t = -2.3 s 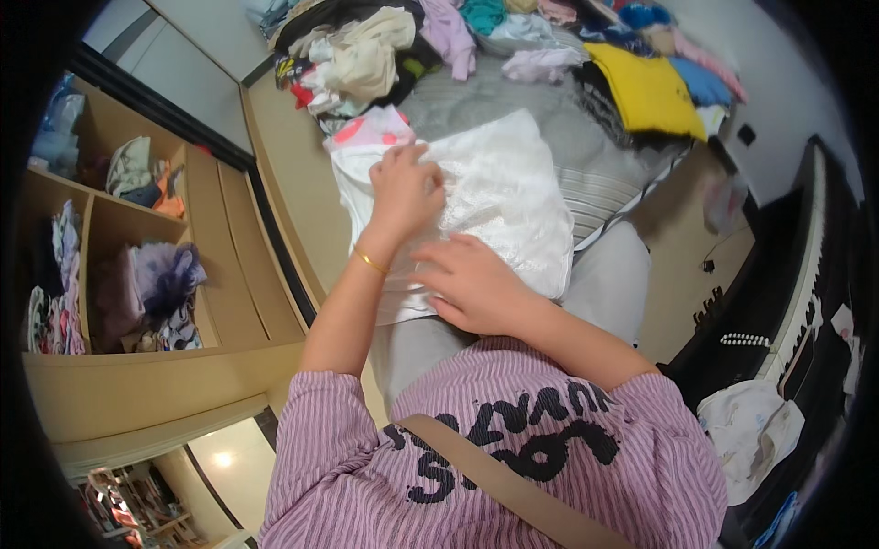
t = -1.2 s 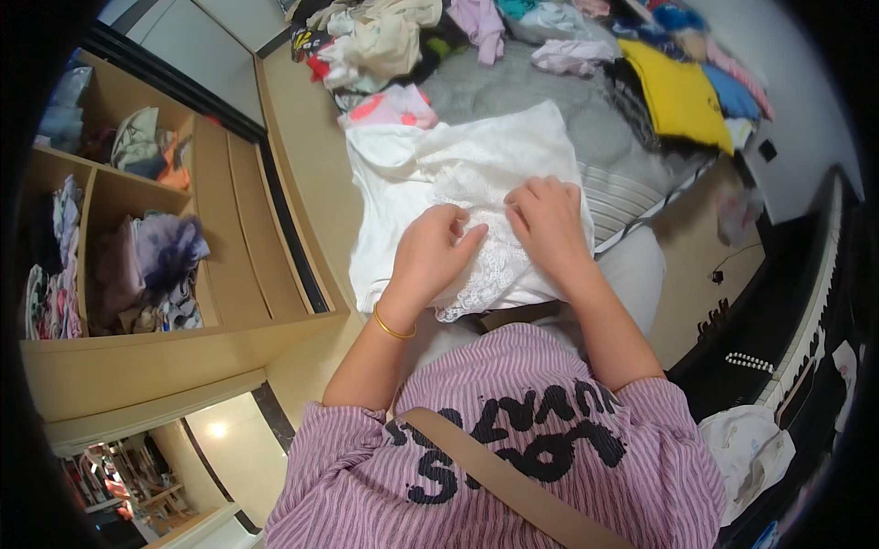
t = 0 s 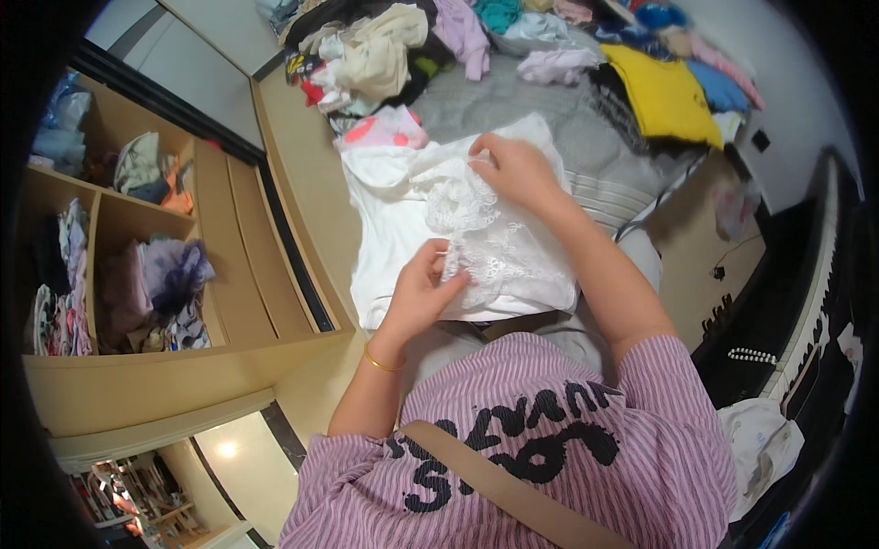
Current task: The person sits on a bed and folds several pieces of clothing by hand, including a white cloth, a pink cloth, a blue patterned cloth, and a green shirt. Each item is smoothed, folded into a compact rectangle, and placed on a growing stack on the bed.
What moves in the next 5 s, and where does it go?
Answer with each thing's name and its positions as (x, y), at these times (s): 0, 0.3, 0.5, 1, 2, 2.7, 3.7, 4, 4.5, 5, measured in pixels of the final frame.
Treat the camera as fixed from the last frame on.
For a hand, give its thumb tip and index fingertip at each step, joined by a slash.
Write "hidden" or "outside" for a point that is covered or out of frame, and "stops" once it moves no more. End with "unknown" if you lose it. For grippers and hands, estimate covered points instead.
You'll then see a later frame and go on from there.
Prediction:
white lace-sleeved shirt: (464, 220) (459, 224) (464, 224) (459, 223) (488, 186) (494, 209) (509, 206) (510, 203) (508, 208) (497, 210)
left hand: (468, 272)/(467, 255) (433, 278)/(415, 245) (448, 253)/(425, 206) (519, 220)/(477, 178) (465, 146)/(451, 150) (479, 257)/(446, 215) (427, 287)/(437, 257) (454, 274)/(450, 255) (445, 264)/(440, 265) (412, 175)/(399, 173)
right hand: (472, 165)/(479, 155) (468, 162)/(481, 148) (525, 145)/(537, 136) (566, 203)/(551, 182) (467, 276)/(458, 249) (487, 123)/(492, 95) (630, 229)/(620, 214) (615, 233)/(609, 215) (611, 226)/(607, 218) (545, 168)/(549, 138)

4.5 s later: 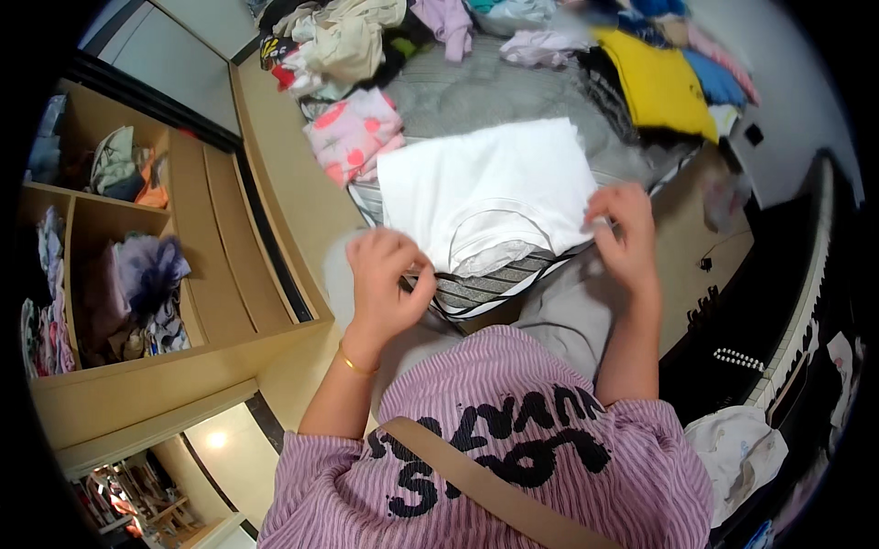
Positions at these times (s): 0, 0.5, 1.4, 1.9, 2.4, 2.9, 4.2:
white lace-sleeved shirt: (486, 195) (476, 195) (482, 194) (485, 188) (486, 191) (503, 181) (542, 176)
left hand: (418, 254)/(413, 256) (386, 158)/(373, 156) (463, 250)/(443, 193) (464, 188)/(452, 147) (400, 211)/(371, 191) (444, 268)/(442, 251) (434, 153)/(442, 158)
right hand: (598, 216)/(594, 207) (528, 151)/(534, 119) (516, 173)/(521, 127) (503, 175)/(511, 133) (573, 184)/(601, 167) (577, 94)/(578, 90) (641, 221)/(618, 213)

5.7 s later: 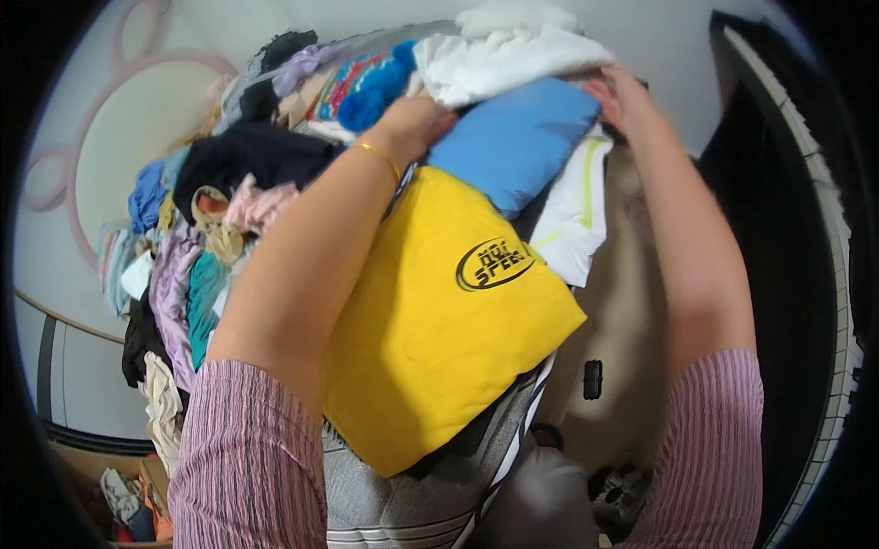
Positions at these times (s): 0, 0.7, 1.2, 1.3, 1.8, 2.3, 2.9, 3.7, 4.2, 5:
pale pink underpants: (273, 359) (273, 359) (273, 359) (273, 359) (236, 440) (302, 497) outside outside outside (297, 541)
light blue patterned shirt: (235, 315) (235, 315) (212, 313) (230, 325) stops
left hand: (448, 98)/(444, 93) (304, 445)/(268, 413) (305, 439)/(269, 409) (306, 438)/(270, 407) (300, 444)/(272, 417) (283, 504)/(267, 478) outside/(236, 542) outside outside outside
right hand: (603, 61)/(597, 66) (248, 293)/(247, 272) (207, 291)/(217, 273) (264, 349)/(270, 321) (179, 375)/(183, 365) (362, 527)/(356, 522) (318, 542)/(310, 530) (380, 535)/(377, 530) (359, 513)/(346, 507) outside/(317, 529)

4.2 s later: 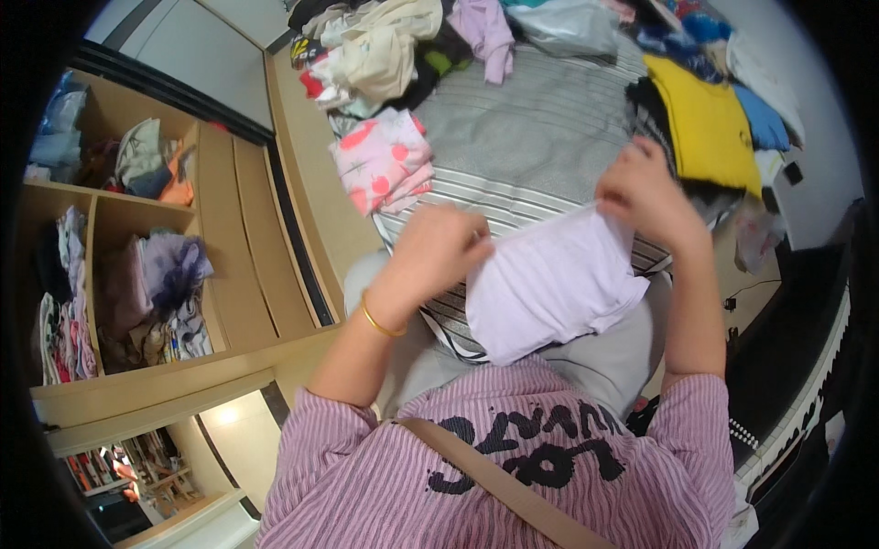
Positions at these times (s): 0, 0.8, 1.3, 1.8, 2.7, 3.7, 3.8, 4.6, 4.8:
pale pink underpants: (552, 284) (499, 212) (504, 217) (486, 224) (461, 227) (434, 236) (436, 212) (441, 232) (440, 229)
left hand: (481, 243)/(472, 230) (505, 260)/(499, 236) (525, 262)/(510, 208) (501, 197)/(490, 172) (533, 192)/(534, 159) (414, 218)/(425, 201) (409, 212)/(414, 193) (448, 236)/(437, 198) (443, 229)/(429, 193)
right hand: (608, 203)/(606, 191) (544, 234)/(547, 203) (595, 210)/(618, 177) (523, 240)/(514, 182) (515, 288)/(509, 273) (466, 244)/(459, 187) (436, 275)/(423, 223) (481, 289)/(459, 241) (504, 276)/(467, 254)

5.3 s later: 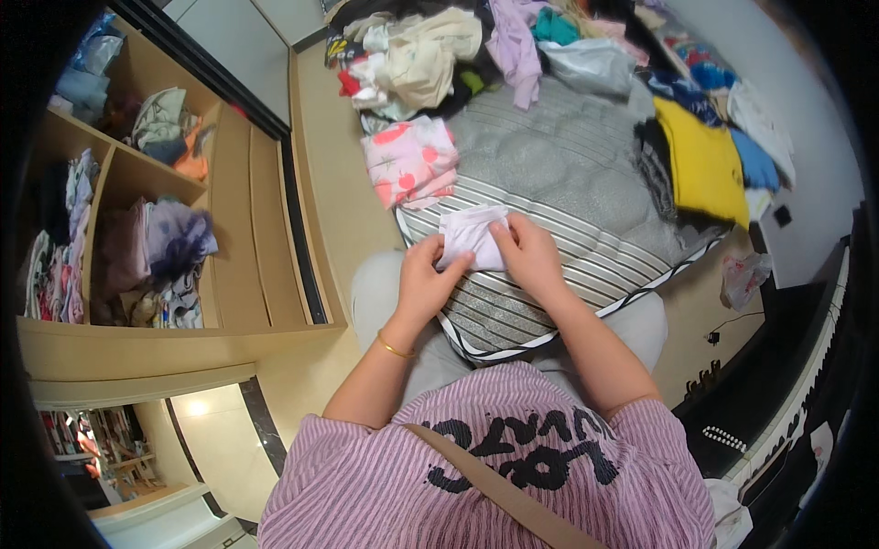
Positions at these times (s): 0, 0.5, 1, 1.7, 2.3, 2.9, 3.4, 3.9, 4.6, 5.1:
pale pink underpants: (474, 237) (473, 234) (426, 167) (369, 30) (364, 65) stops
light blue patterned shirt: (588, 66) (588, 66) (588, 66) (588, 66) (588, 66) (596, 49) (566, 182) (558, 213) (595, 264) (533, 305)
left hand: (466, 259)/(450, 249) (473, 241)/(442, 244) (415, 175)/(406, 174) (352, 50)/(352, 49) (525, 177)/(526, 143) (552, 191)/(549, 156) (509, 169)/(511, 159) (434, 188)/(447, 179) (497, 298)/(509, 277) (399, 231)/(421, 212)
right hand: (496, 226)/(503, 234) (492, 220)/(504, 218) (499, 231)/(504, 214) (496, 242)/(497, 229) (518, 226)/(519, 215) (623, 18)/(630, 23) (574, 236)/(577, 234) (604, 349)/(611, 352) (735, 353)/(720, 304) (755, 231)/(745, 192)

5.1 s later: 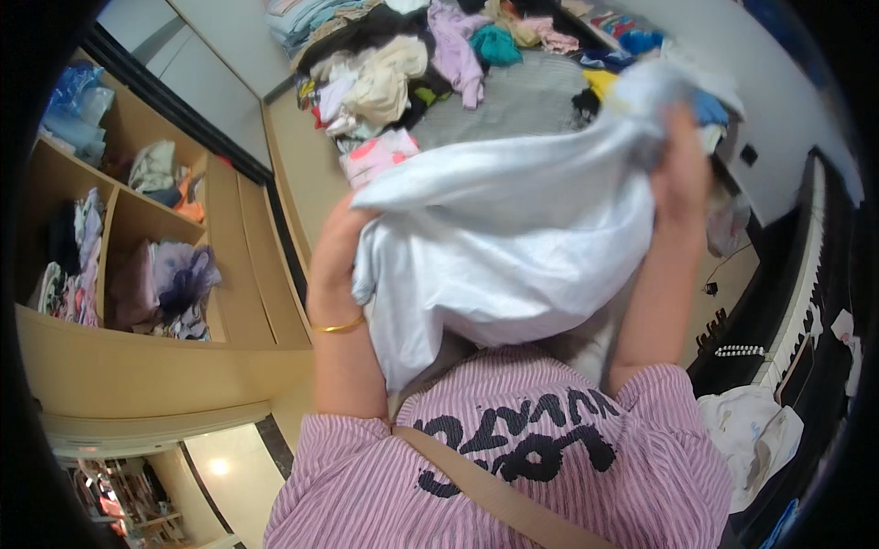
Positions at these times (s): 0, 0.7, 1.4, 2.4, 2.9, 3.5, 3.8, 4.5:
light blue patterned shirt: (501, 240) (551, 258) (529, 260) (512, 269) (509, 268) (505, 268) (514, 280) (493, 268)
left hand: (381, 203)/(397, 188) (476, 232)/(476, 195) (462, 259)/(454, 234) (482, 271)/(481, 249) (472, 255)/(470, 228) (471, 243)/(481, 215) (455, 240)/(490, 230) (462, 253)/(476, 235)
right hand: (673, 126)/(658, 104) (490, 243)/(493, 226) (520, 279)/(515, 243) (543, 232)/(519, 225) (537, 255)/(512, 237) (551, 287)/(504, 246) (561, 223)/(533, 235) (522, 306)/(499, 257)

